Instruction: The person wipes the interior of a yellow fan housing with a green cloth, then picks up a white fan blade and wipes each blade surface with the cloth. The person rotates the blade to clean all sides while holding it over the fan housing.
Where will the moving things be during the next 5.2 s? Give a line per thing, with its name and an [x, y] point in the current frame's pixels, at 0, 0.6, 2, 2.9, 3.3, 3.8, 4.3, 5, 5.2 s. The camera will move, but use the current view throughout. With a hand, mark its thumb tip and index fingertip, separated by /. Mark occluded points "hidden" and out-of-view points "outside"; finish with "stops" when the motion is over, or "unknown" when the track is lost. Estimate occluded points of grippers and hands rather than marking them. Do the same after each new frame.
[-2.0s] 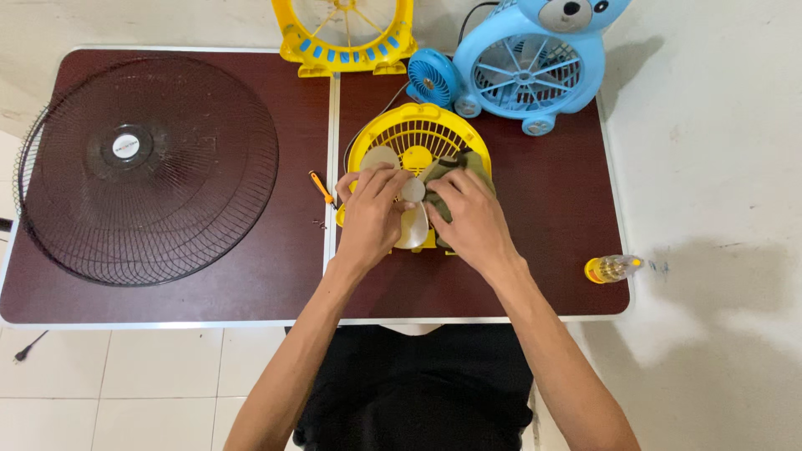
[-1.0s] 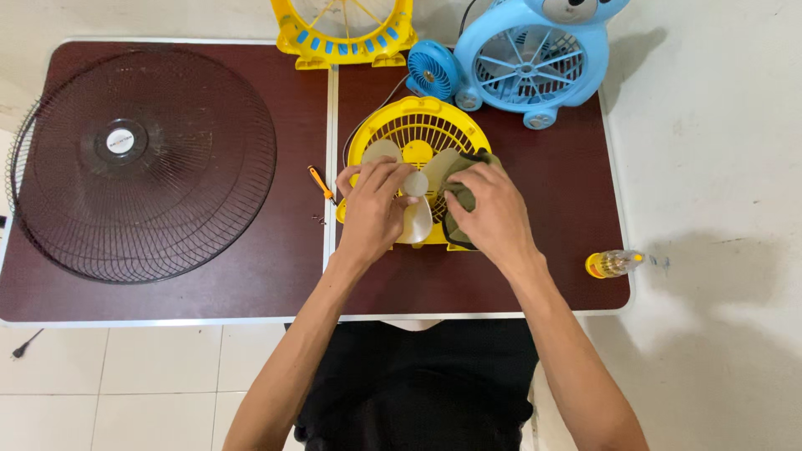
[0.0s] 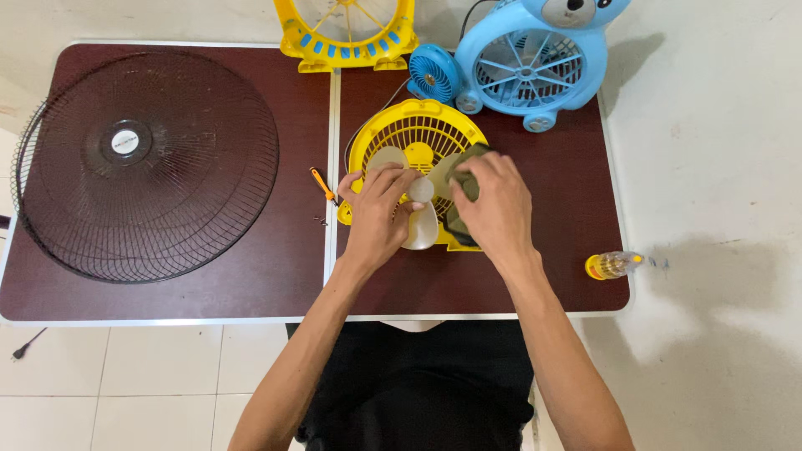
translucent white fan blade: [420, 189] [420, 184] [421, 190] [412, 185] [417, 185] [428, 192] [408, 171] [419, 179] [423, 177]
olive green cloth: [464, 190] [462, 184] [455, 188] [474, 199] [476, 198] [464, 194] [480, 205] [456, 207] [455, 197]
left hand: [420, 203]/[420, 174] [413, 196]/[419, 171] [418, 201]/[422, 175] [410, 196]/[408, 170] [422, 201]/[413, 174] [431, 203]/[424, 176] [412, 190]/[397, 156] [415, 193]/[411, 168] [417, 195]/[417, 168]
right hand: [453, 184]/[461, 173] [447, 184]/[454, 173] [442, 183]/[446, 172] [466, 176]/[472, 169] [472, 174]/[481, 162] [445, 183]/[447, 173] [478, 175]/[479, 166] [436, 188]/[438, 173] [440, 185]/[438, 166]

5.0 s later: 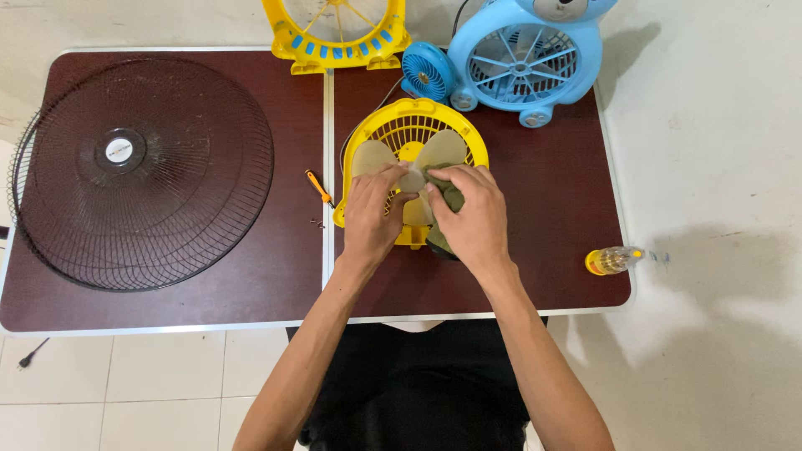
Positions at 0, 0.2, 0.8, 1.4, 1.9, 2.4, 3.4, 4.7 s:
olive green cloth: [450, 205] [449, 195] [449, 215] [464, 187] [457, 185] [451, 190] [452, 190] [453, 206]
left hand: [409, 192]/[404, 167] [411, 194]/[409, 167] [407, 189]/[407, 161] [401, 186]/[391, 151] [402, 175]/[398, 170] [417, 184]/[413, 176] [417, 182]/[414, 171] [406, 177]/[390, 142]
right hand: [430, 187]/[431, 172] [433, 183]/[430, 165] [430, 197]/[427, 177] [450, 193]/[445, 174] [439, 192]/[429, 169] stops

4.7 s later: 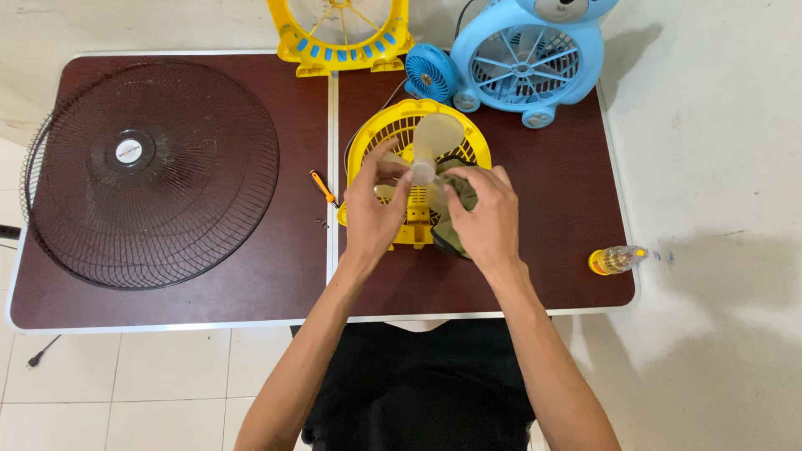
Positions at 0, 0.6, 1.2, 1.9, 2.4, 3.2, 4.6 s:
translucent white fan blade: [422, 170] [424, 177] [419, 169] [415, 164] [410, 163] [411, 162] [406, 168]
olive green cloth: [457, 205] [463, 215] [453, 217] [446, 205] [444, 207] [441, 212] [463, 211]
left hand: [411, 177]/[396, 142] [412, 194]/[428, 165] [403, 191]/[420, 160] [415, 186]/[413, 165] [408, 184]/[409, 161] [413, 182]/[411, 154] [413, 185]/[402, 152]
right hand: [443, 189]/[447, 175] [450, 185]/[453, 173] [446, 186]/[450, 180] [444, 176]/[445, 165] [431, 192]/[426, 176] [428, 203]/[430, 170] [457, 181]/[460, 169]

